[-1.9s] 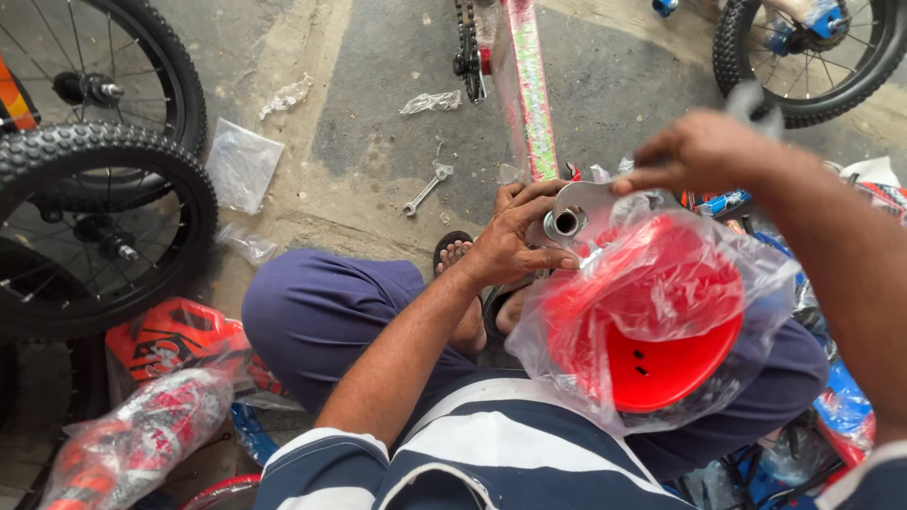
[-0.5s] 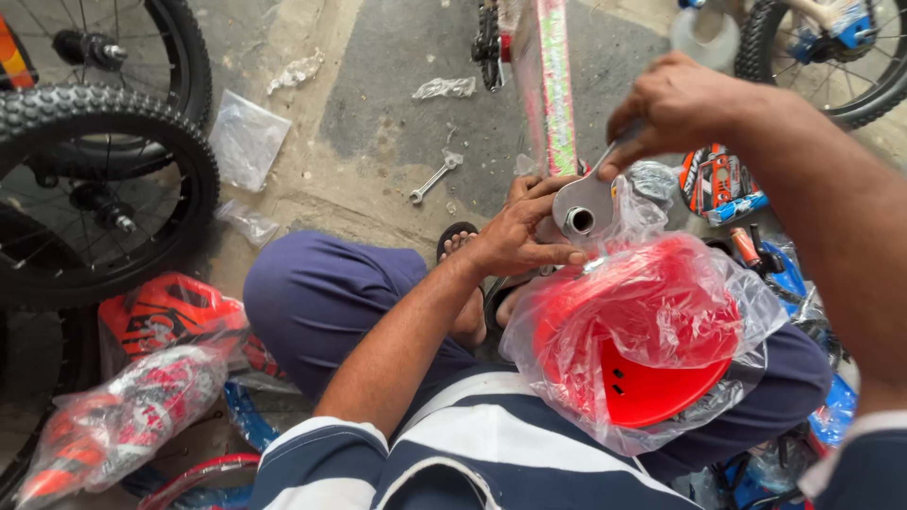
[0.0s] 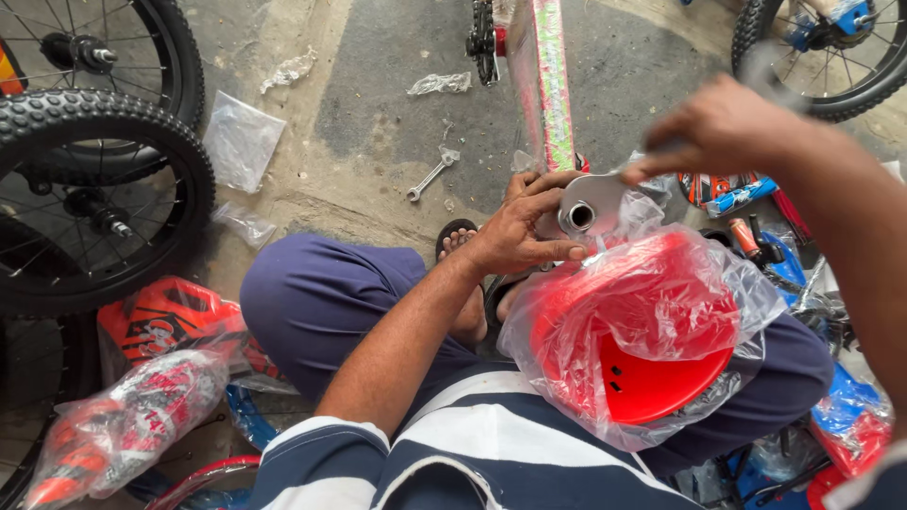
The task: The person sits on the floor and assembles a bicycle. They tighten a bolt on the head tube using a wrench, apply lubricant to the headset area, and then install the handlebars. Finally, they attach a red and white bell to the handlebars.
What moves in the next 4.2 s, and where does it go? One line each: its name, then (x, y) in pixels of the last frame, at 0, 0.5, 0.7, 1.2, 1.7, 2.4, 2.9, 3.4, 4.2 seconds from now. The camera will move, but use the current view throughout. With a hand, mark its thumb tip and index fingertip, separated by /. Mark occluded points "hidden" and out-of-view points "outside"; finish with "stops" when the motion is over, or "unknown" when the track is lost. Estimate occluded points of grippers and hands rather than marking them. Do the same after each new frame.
large flat steel wrench: (655, 159) (664, 204) (680, 161) (639, 148) (662, 196) (660, 253) (678, 181) (657, 197) (651, 162)
red and white bicycle frame: (550, 92) (552, 94) (568, 98) (552, 103) (555, 100) (551, 96) (554, 89) (550, 96) (549, 86)
left hand: (583, 267)/(587, 213) (581, 255)/(590, 208) (547, 209)/(556, 192) (546, 244)/(532, 223) (544, 236)/(531, 218) (549, 235)/(531, 217) (537, 242)/(530, 200) (571, 273)/(588, 185) (576, 266)/(586, 183)
right hand: (635, 186)/(652, 167) (646, 205)/(659, 202) (652, 184)/(673, 161) (611, 194)/(626, 154) (643, 219)/(671, 181) (691, 250)/(667, 247) (666, 194)/(668, 186) (641, 203)/(645, 190) (635, 178)/(639, 169)

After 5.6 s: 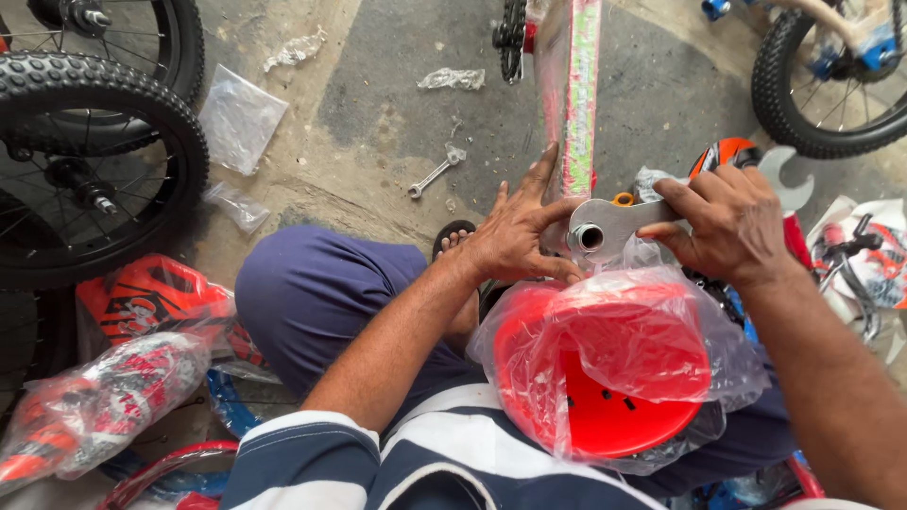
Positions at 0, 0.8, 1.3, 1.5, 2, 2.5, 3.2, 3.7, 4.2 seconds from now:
large flat steel wrench: (673, 210) (653, 198) (671, 198) (668, 197) (668, 204) (656, 197) hidden hidden hidden
red and white bicycle frame: (578, 99) (552, 67) (569, 67) (563, 75) (556, 91) (560, 87) (556, 58) (560, 57) (570, 78)
red basket in clear plastic wrap: (602, 366) (602, 366) (602, 366) (602, 366) (602, 366) (602, 366) (608, 371) (594, 349) (636, 417)
left hand: (574, 284)/(587, 201) (565, 252)/(583, 188) (549, 241)/(546, 179) (537, 253)/(532, 206) (540, 241)/(524, 217) (544, 236)/(527, 218) (539, 196)/(543, 182) (566, 207)/(572, 188) (576, 328)/(600, 270)
right hand: (635, 233)/(661, 186) (628, 183)/(664, 199) (638, 225)/(682, 199) (638, 224)/(675, 192) (627, 223)/(668, 192) (620, 222)/(689, 199) (750, 428)/(755, 439) (634, 444)/(639, 455) (655, 447)/(679, 471)

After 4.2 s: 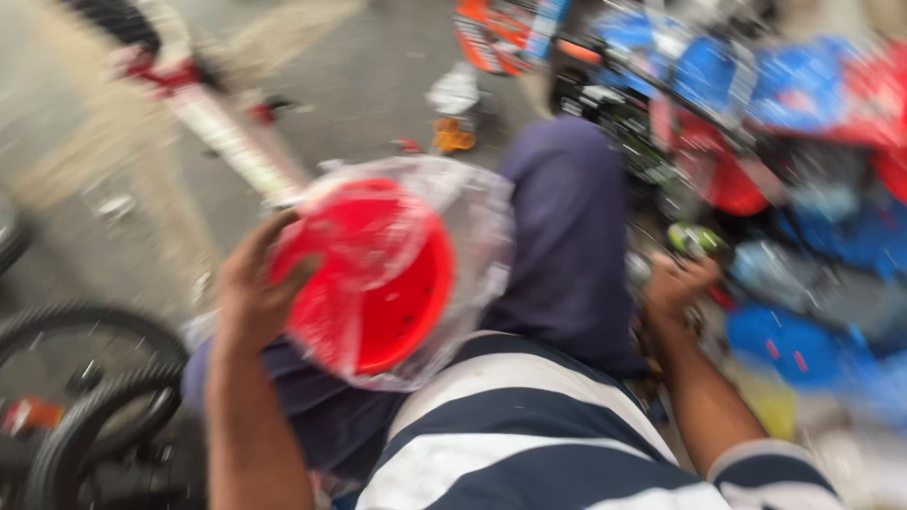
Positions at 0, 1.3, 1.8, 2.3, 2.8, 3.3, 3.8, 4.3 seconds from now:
small oil bottle with green cap: (692, 242) (542, 50) (365, 140) (302, 161) (296, 161) (252, 168) (228, 182) (262, 163)
red and white bicycle frame: (220, 127) (229, 149) stops
left hand: (319, 259)/(291, 212) (396, 244)/(399, 218) (367, 313)/(379, 279) (139, 227)/(155, 221) (141, 229)/(158, 221) (147, 227)/(164, 219) stops
right hand: (663, 251)/(706, 248) (530, 38)/outside (356, 193)/(324, 119) (309, 178)/(253, 166) (299, 178)/(253, 167) (242, 193)/(218, 185) (201, 188)/(195, 198) (256, 167)/(221, 174)

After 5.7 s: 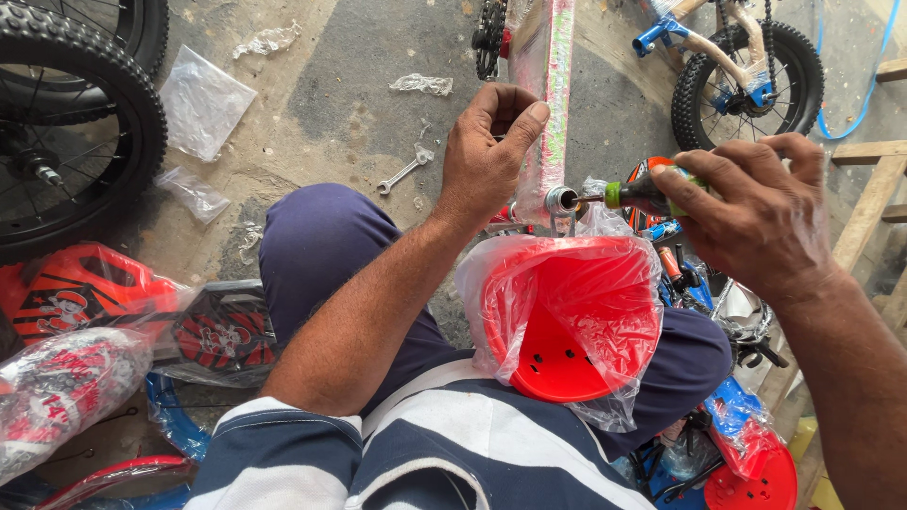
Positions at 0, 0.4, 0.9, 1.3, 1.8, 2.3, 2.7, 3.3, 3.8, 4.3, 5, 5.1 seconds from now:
small oil bottle with green cap: (666, 191) (666, 186) (666, 195) (668, 196) (658, 200) (651, 193) (653, 204) (654, 203) (651, 207) (656, 208) outside (904, 412)
left hand: (543, 112)/(535, 110) (541, 112)/(536, 111) (544, 112)/(537, 113) (543, 112)/(537, 111) (544, 111)/(538, 111) (545, 111)/(538, 111) (544, 111)/(539, 110) (546, 113)/(540, 112) (545, 115)/(540, 114) (544, 117)/(538, 116) (524, 145)/(519, 135) (517, 148)/(512, 138)
right hand: (675, 201)/(656, 177) (677, 190)/(656, 177) (683, 205)/(660, 187) (680, 205)/(664, 183) (667, 205)/(652, 183) (655, 200)/(644, 176) (651, 209)/(651, 187) (653, 209)/(647, 190) (653, 216)/(649, 196) (663, 215)/(652, 197) (846, 363)/(898, 341) (828, 399)/(858, 391)

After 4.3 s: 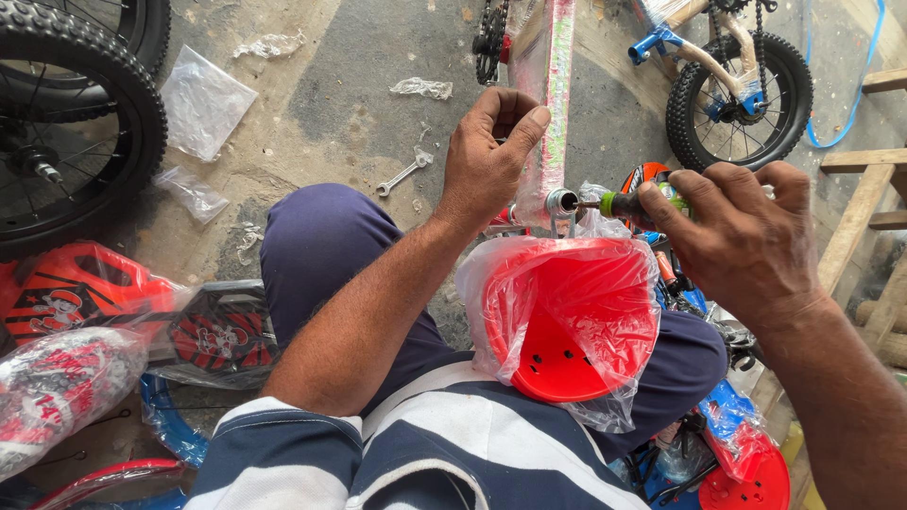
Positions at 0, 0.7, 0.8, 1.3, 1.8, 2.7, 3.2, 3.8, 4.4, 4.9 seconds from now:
small oil bottle with green cap: (655, 204) outside (901, 405) (626, 458) (609, 456) (612, 424) (612, 424) (612, 424) (612, 424) hidden
black handlebar with red grips and brake levers: hidden hidden hidden (828, 457) (828, 457) (828, 457) (828, 457) (810, 371) outside hidden
left hand: (543, 115)/(537, 115) (523, 144)/(518, 134) (516, 147)/(511, 138) (473, 117)/(471, 106) (397, 102)/(391, 90) (465, 109)/(442, 93) (437, 99)/(414, 84) (395, 98)/(369, 87) (658, 245)/(680, 210) outside/(895, 387)
right hand: (661, 211)/(651, 194) (843, 357)/(894, 334) (825, 394)/(856, 386) (589, 433)/(614, 445) (578, 435)/(600, 449) (575, 409)/(597, 421) (693, 380)/(695, 387) (686, 338)/(688, 340) (847, 474)/(850, 424) (761, 455)/(818, 374)

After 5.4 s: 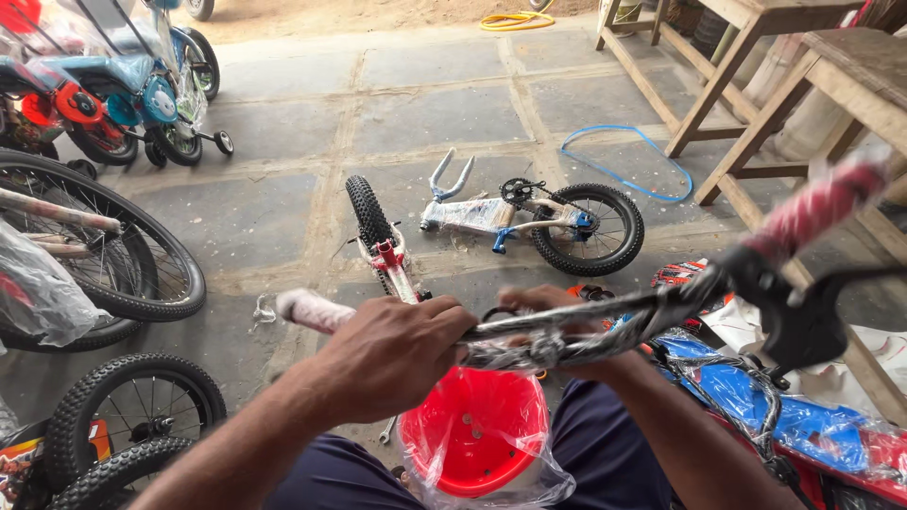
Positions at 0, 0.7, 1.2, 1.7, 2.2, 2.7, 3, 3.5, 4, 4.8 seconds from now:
black handlebar with red grips and brake levers: (595, 323) (513, 279) (474, 303) (456, 279) (454, 287) (450, 284) (456, 300) (434, 282) (427, 292) (437, 290)
red and white bicycle frame: (397, 276) (397, 276) (397, 276) (397, 276) (397, 276) (397, 276) (397, 276) (417, 261) stops
left hand: (457, 343)/(448, 345) (454, 331)/(436, 301) (458, 344)/(445, 315) (457, 327)/(454, 321) (455, 337)/(457, 323) (457, 334)/(459, 328) (456, 335)/(456, 330) (467, 347)/(459, 339) (470, 344)/(465, 333) (471, 339)/(464, 327)
right hand: (513, 340)/(513, 290) (474, 317)/(477, 280) (441, 318)/(434, 295) (441, 319)/(430, 280) (451, 324)/(435, 289) (449, 320)/(430, 284) (480, 350)/(483, 322) (439, 338)/(447, 293) (456, 325)/(446, 295) (446, 300)/(456, 297)

